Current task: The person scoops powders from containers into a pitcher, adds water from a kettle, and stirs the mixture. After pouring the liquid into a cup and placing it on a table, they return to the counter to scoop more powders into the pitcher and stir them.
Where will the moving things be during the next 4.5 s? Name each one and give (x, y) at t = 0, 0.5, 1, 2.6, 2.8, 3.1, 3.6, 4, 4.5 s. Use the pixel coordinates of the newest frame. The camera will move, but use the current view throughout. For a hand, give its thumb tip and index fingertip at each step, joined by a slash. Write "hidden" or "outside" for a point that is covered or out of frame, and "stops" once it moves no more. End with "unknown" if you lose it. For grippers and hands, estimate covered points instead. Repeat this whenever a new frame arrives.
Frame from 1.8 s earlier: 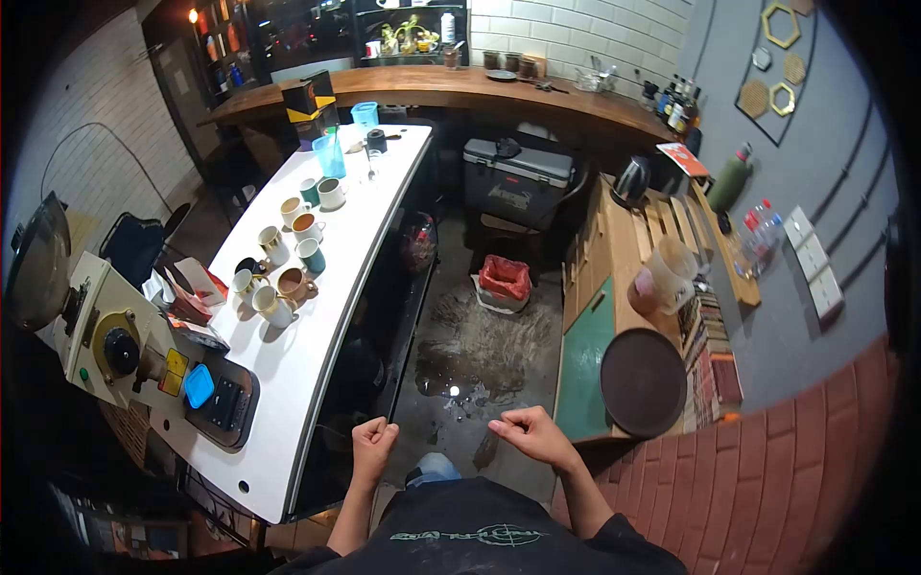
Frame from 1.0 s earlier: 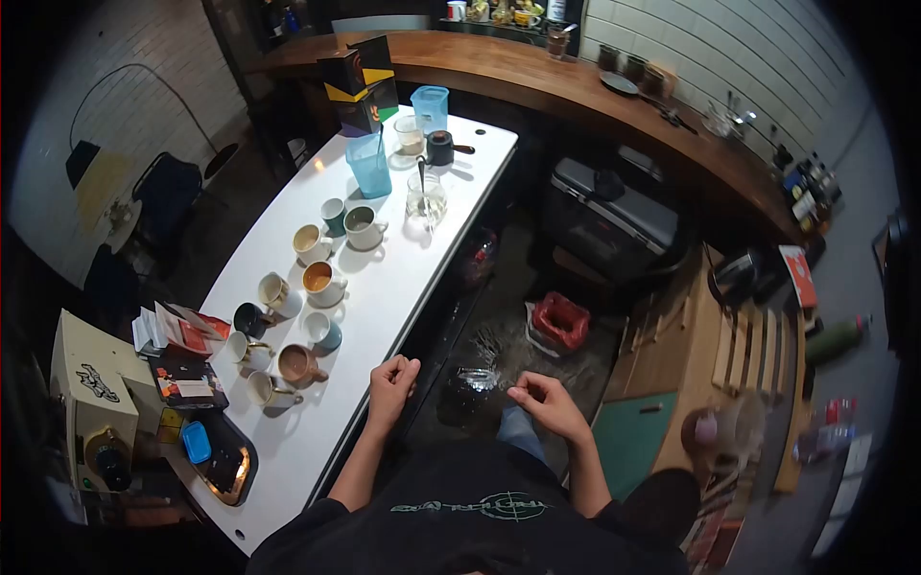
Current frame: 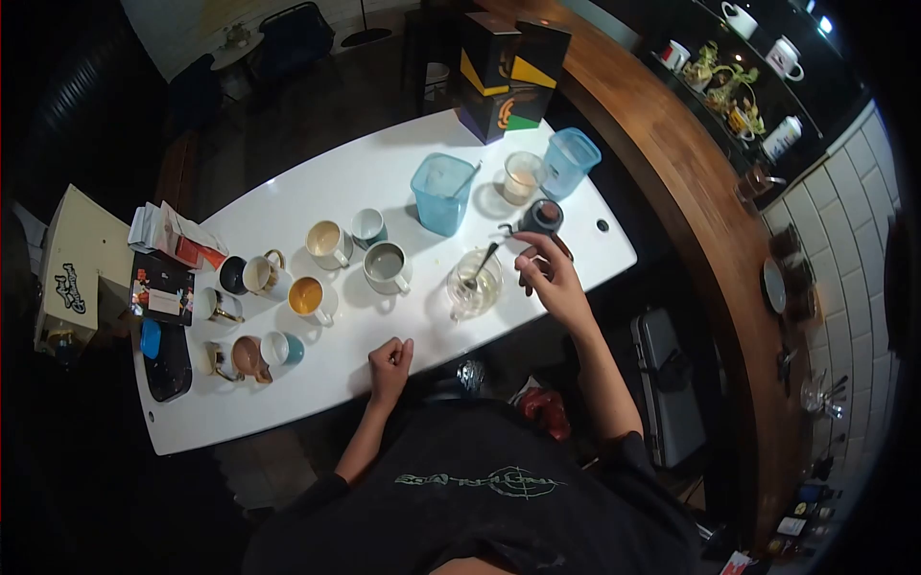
large metal spoon with gray handle: (465, 181) (462, 177) (451, 167) (450, 170) (444, 178) (447, 179) (446, 176) (445, 186) (443, 176)
left hand: (410, 337)/(396, 357) (402, 324)/(391, 344) (395, 317)/(392, 339) stops
right hand: (517, 259)/(515, 237) (467, 172)/(465, 163) (458, 156)/(456, 152) (461, 160)/(455, 154) (456, 173)/(450, 165) (461, 177)/(451, 165) (453, 163)/(447, 156) (451, 177)/(446, 169) (449, 168)/(446, 162)

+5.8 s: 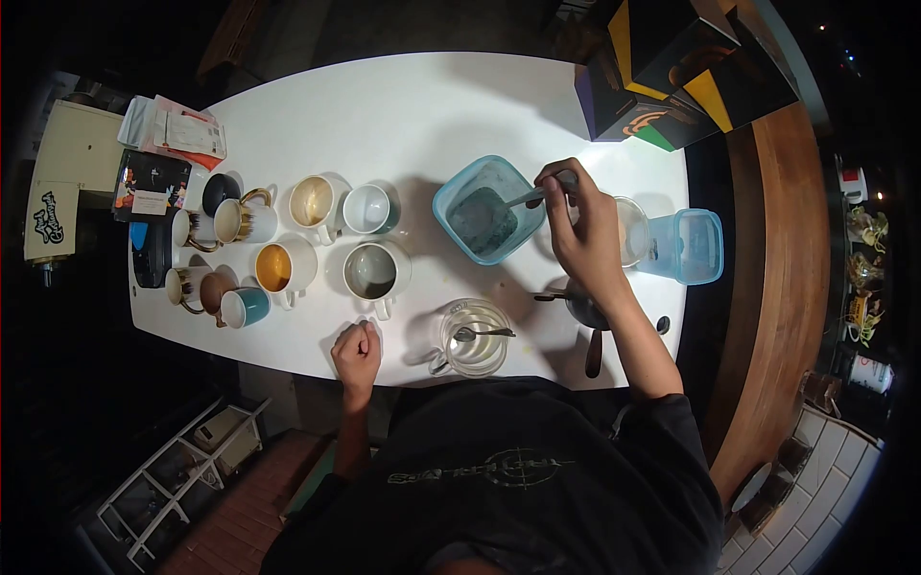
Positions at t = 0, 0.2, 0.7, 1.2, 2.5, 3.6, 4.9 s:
large metal spoon with gray handle: (530, 196) (534, 196) (545, 194) (568, 253) (599, 366) (670, 339) (708, 257)
small metal spoon: (485, 332) (485, 332) (485, 332) (485, 332) (473, 350) (464, 351) (468, 330)
left hand: (368, 321)/(361, 344) (368, 321)/(361, 344) (368, 321)/(361, 344) (371, 320)/(362, 343) (460, 370)/(463, 368) (453, 368)/(455, 367) (460, 333)/(464, 326)
right hand: (545, 181)/(543, 179) (558, 175)/(552, 178) (610, 163)/(595, 171) (659, 221)/(638, 226) (677, 356)/(658, 352) (749, 404)/(755, 378) (719, 256)/(723, 254)

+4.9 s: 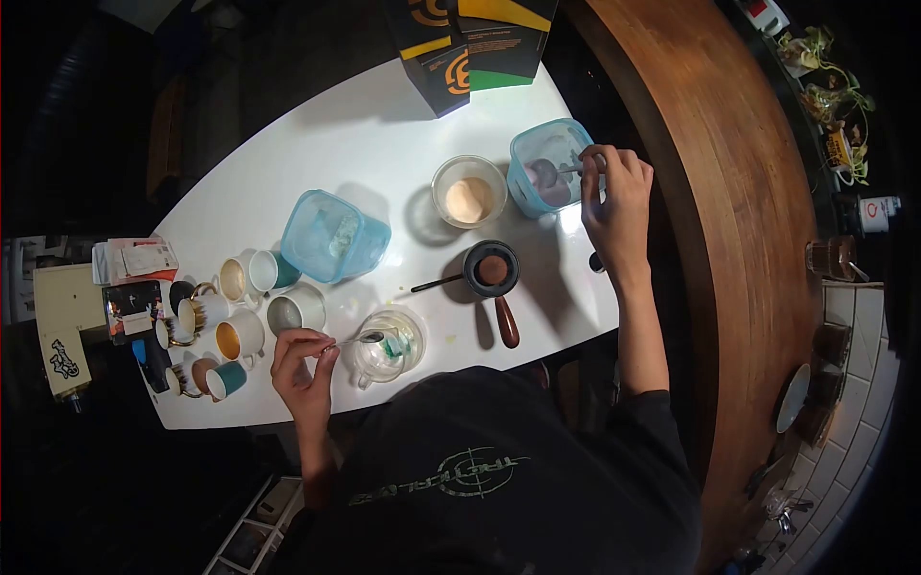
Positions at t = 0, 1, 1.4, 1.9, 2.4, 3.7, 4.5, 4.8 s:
large metal spoon with gray handle: (570, 168) (606, 169) (624, 181) (462, 317) (388, 382) (571, 199) stops
small metal spoon: (354, 341) (357, 341) (357, 340) (355, 339) (353, 344) (369, 338) stops
left hand: (335, 346)/(328, 340) (344, 350)/(337, 342) (340, 351)/(333, 345) (336, 361)/(327, 357) (330, 365)/(322, 361) (347, 347)/(343, 341) stops
right hand: (586, 160)/(587, 155) (667, 154)/(652, 156) (705, 172)/(687, 169) (535, 271)/(519, 275) (414, 391)/(399, 390) (598, 193)/(613, 185) (507, 302)/(489, 314) (502, 305)/(492, 325)

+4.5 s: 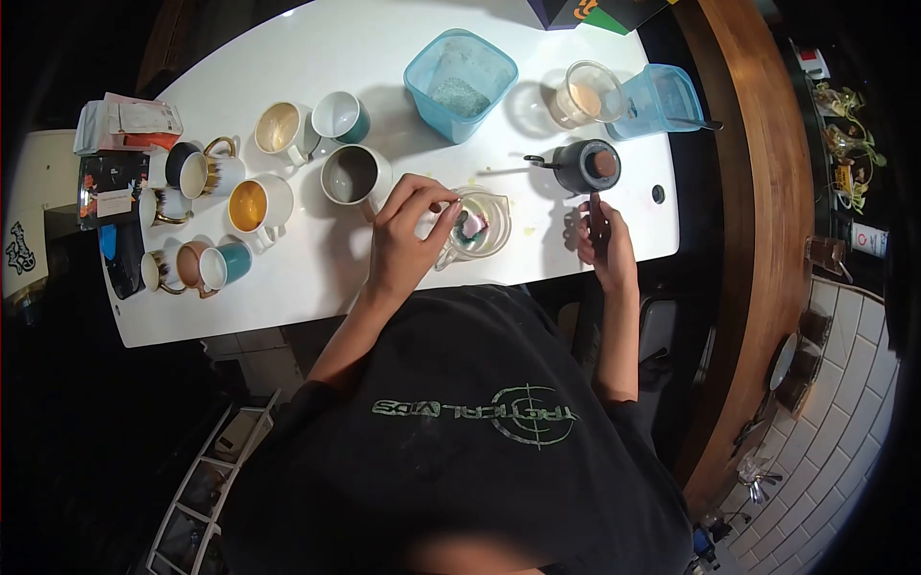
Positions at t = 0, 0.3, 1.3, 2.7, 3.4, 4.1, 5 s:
small metal spoon: (460, 211) (461, 205) (472, 209) (480, 192) (490, 210) (499, 228) (499, 228)
black gooseneck kettle with wooden handle: (587, 167) (588, 177) (598, 204) (605, 189) (603, 195) (602, 197) (598, 188)
left hand: (453, 204)/(453, 196) (456, 206)/(455, 197) (459, 201)/(460, 191) (470, 195)/(472, 183) (478, 269)/(480, 193) (465, 257)/(441, 228) (461, 245)/(441, 248)
right hand: (603, 200)/(583, 209) (600, 202)/(585, 219) (601, 241)/(589, 265) (616, 231)/(613, 243) (614, 239)/(611, 248) stops

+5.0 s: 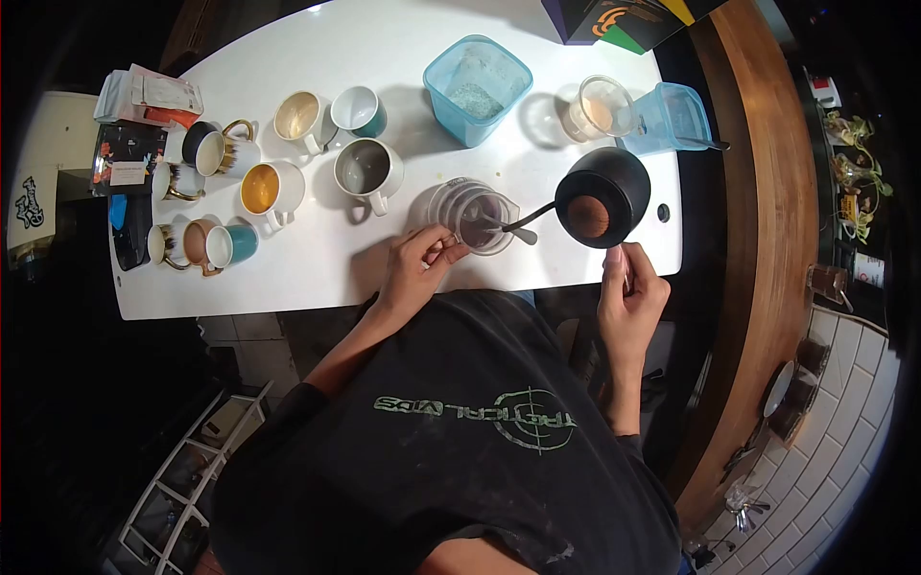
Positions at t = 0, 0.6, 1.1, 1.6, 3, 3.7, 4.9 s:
clear glass pitcher: (475, 217) (470, 213) (462, 209) (461, 209) (461, 210) (460, 209) (456, 196)
black gooseneck kettle with wooden handle: (603, 197) (603, 193) (590, 183) (583, 182) (578, 185) (575, 185) (593, 194)
left hand: (465, 245)/(446, 246) (463, 240)/(448, 236) (456, 233)/(443, 233) (453, 235)/(443, 234) (455, 236)/(439, 233) (454, 236)/(438, 235) (430, 225)/(417, 231)
right hand: (611, 244)/(608, 252) (608, 244)/(607, 249) (598, 236)/(599, 241) (595, 237)/(595, 240) (587, 234)/(587, 237) (585, 232)/(584, 236) (606, 224)/(588, 233)

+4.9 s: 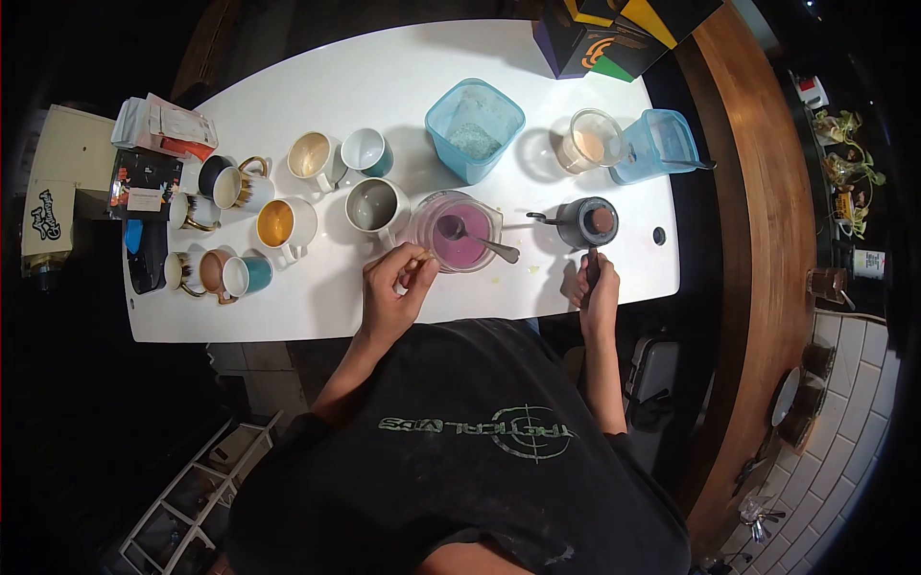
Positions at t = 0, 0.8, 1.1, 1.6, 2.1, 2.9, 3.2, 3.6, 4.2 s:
small metal spoon: (486, 243) (506, 243) (513, 238) (503, 241) (489, 259) (494, 241) (500, 253) stops
clear glass pitcher: (458, 231) (478, 240) (486, 244) (474, 235) (473, 236) (471, 235) (476, 240) (478, 249) (472, 257)
left hand: (435, 258)/(423, 264) (452, 267)/(442, 274) (463, 273)/(454, 275) (453, 267)/(442, 269) stops
right hand: (602, 251)/(585, 261) (518, 261)/(540, 267) (524, 247)/(541, 253) (510, 265)/(519, 249) (509, 261)/(515, 243) (510, 244)/(516, 233) (514, 241)/(529, 250) (534, 261)/(550, 273) (594, 259)/(578, 263)

